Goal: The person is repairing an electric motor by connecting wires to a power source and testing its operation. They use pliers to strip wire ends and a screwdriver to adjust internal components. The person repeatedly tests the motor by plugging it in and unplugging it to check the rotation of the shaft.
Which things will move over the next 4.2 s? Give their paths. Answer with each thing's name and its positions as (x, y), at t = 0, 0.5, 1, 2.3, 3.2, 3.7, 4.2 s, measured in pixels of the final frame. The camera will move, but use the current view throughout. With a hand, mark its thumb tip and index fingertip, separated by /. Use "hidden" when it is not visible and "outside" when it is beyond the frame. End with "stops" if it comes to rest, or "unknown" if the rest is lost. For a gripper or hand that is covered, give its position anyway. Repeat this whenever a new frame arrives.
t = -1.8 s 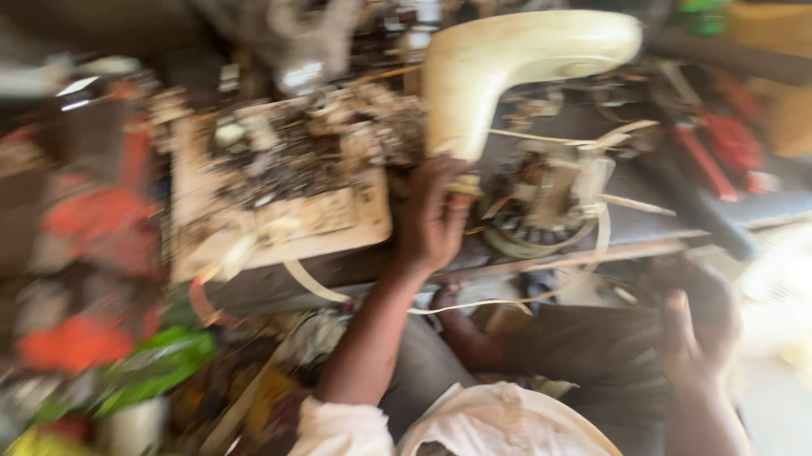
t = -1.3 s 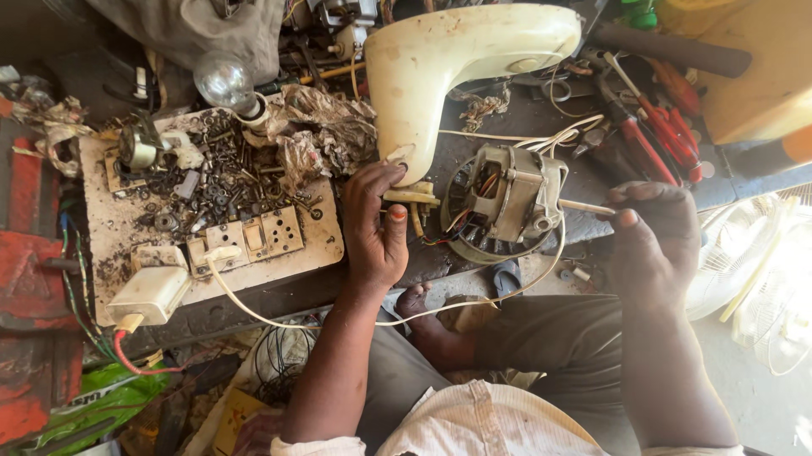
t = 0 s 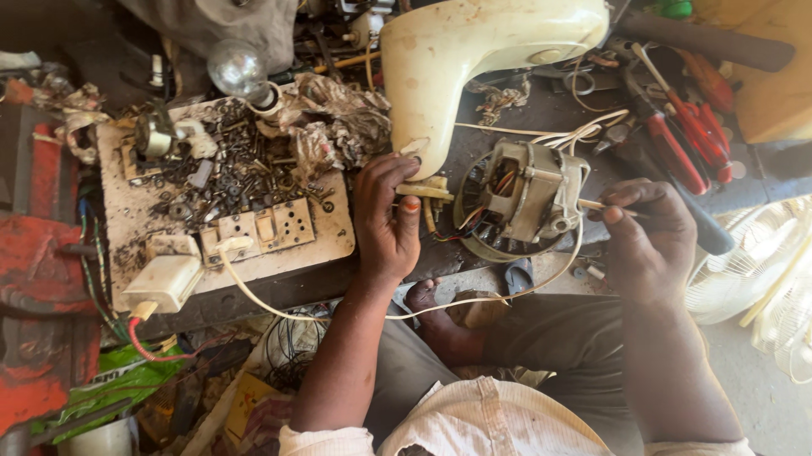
left hand: (415, 197)/(415, 167) (415, 199)/(412, 168) (414, 198)/(412, 168) (410, 203)/(407, 171) (463, 190)/(439, 159) (307, 273)/(215, 251) (274, 264)/(172, 236)
right hand: (611, 212)/(621, 208) (614, 210)/(622, 206) (614, 211)/(625, 209) (684, 208)/(632, 201) (461, 215)/(450, 209) (483, 226)/(474, 218) (673, 230)/(619, 202)

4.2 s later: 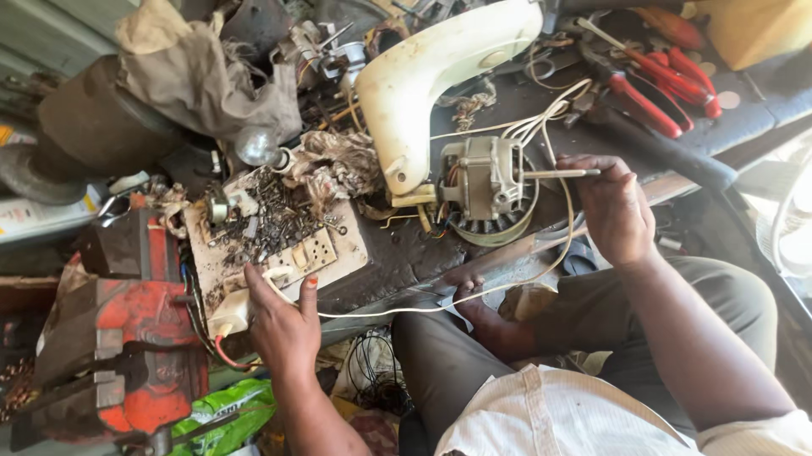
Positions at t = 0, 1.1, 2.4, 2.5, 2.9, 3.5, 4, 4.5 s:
left hand: (310, 277)/(238, 266) (315, 289)/(249, 283) (317, 286)/(258, 279) (317, 286)/(258, 279) (316, 288)/(257, 281) (319, 290)/(261, 284) (317, 292)/(259, 291) (321, 279)/(263, 269)
right hand: (632, 178)/(582, 166) (623, 182)/(577, 166) (591, 161)/(591, 185) (599, 160)/(585, 186) (603, 173)/(581, 182) (633, 130)/(596, 145) (621, 120)/(589, 139) (647, 132)/(614, 146)

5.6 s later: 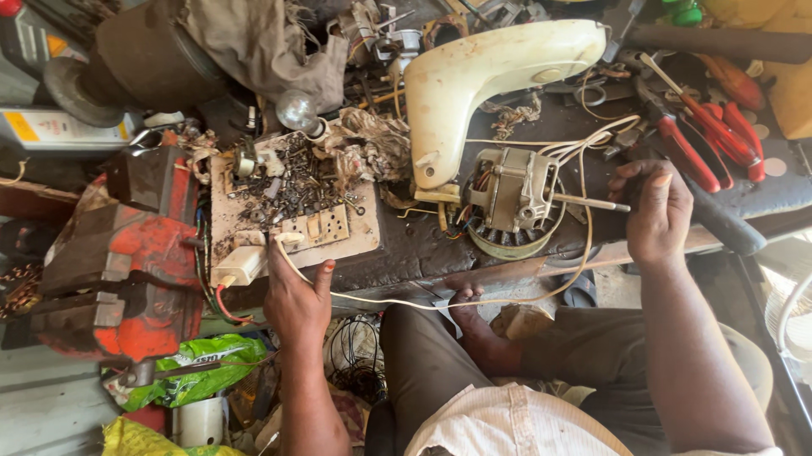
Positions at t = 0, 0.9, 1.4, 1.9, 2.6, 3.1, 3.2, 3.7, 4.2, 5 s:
left hand: (331, 258)/(267, 242) (329, 260)/(271, 247) (330, 257)/(271, 245) (331, 263)/(272, 250) (331, 269)/(273, 249) (326, 273)/(271, 249) (325, 275)/(270, 251) stops
right hand: (665, 175)/(629, 177) (661, 189)/(635, 179) (630, 195)/(623, 207) (685, 186)/(638, 179) (662, 168)/(635, 170) (662, 172)/(635, 172) (669, 172)/(639, 172) (674, 169)/(645, 163) (680, 169)/(646, 168) (682, 164)/(654, 167)

